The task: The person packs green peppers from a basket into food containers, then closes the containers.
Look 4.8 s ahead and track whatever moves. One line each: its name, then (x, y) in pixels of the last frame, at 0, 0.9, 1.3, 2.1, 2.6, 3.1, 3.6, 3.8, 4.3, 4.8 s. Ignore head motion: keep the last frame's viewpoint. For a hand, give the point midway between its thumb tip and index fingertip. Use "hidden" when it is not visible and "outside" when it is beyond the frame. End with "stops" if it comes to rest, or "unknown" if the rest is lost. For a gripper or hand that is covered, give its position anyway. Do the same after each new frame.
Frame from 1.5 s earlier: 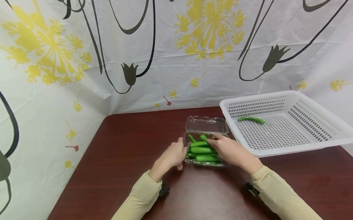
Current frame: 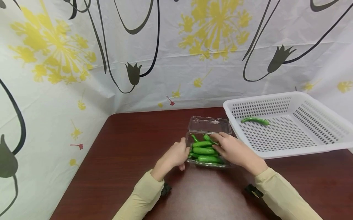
right hand: (214, 141) (224, 135) (230, 131) (241, 124) (247, 119) (255, 114) (257, 110) (257, 109) (257, 104) (259, 101)

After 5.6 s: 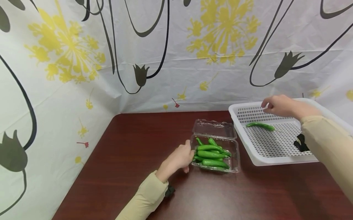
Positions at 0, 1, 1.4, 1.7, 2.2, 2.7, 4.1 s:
long curved green pepper: (261, 125) (261, 125) (261, 125) (261, 125) (261, 125) (260, 124) (263, 117)
right hand: (266, 110) (269, 119) (269, 122) (269, 124) (270, 129) (270, 131) (274, 122)

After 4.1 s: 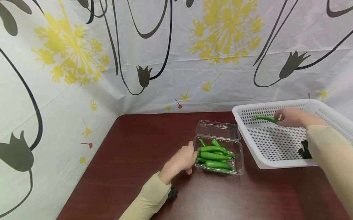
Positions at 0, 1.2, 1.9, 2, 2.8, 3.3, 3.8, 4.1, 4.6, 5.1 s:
long curved green pepper: (267, 118) (267, 110) (268, 108) (268, 108) (267, 109) (264, 108) (261, 110) (259, 110) (254, 112) (249, 115)
right hand: (279, 123) (280, 116) (282, 114) (282, 114) (281, 116) (280, 116) (278, 118) (275, 119) (269, 120) (263, 122)

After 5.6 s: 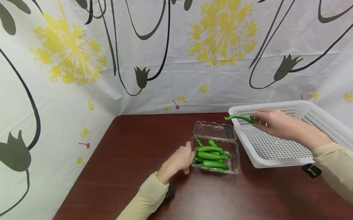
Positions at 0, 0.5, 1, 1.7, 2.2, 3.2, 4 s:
long curved green pepper: (242, 117) (237, 120) (232, 124) (228, 129) (224, 131) (217, 139) (212, 145)
right hand: (255, 124) (250, 127) (246, 131) (242, 135) (238, 138) (231, 144) (226, 150)

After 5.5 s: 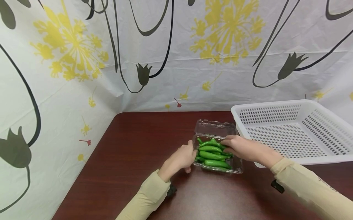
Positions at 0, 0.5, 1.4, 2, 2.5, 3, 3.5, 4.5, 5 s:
long curved green pepper: (212, 144) (215, 144) (215, 143) (200, 154) stops
clear plastic clamshell container: (217, 148) (217, 148) (217, 148) (213, 149) (213, 149) (207, 150) (205, 150) (204, 148) (203, 146)
left hand: (197, 145) (197, 145) (198, 148) (192, 140) (191, 141) (187, 144) (187, 143) (188, 139) (186, 137)
right hand: (225, 149) (224, 149) (222, 150) (222, 145) (226, 141) (228, 141) (226, 144) (225, 145) (223, 146)

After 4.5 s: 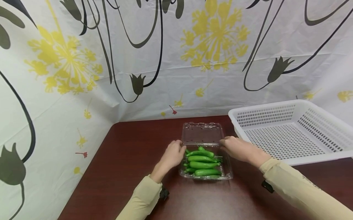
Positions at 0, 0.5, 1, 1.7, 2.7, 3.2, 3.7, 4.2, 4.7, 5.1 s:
clear plastic clamshell container: (204, 153) (203, 151) (202, 151) (202, 150) (205, 153) (204, 155) (204, 162) stops
left hand: (187, 145) (186, 142) (184, 142) (184, 143) (184, 146) (184, 147) (183, 147) (181, 146) (181, 148) (181, 149)

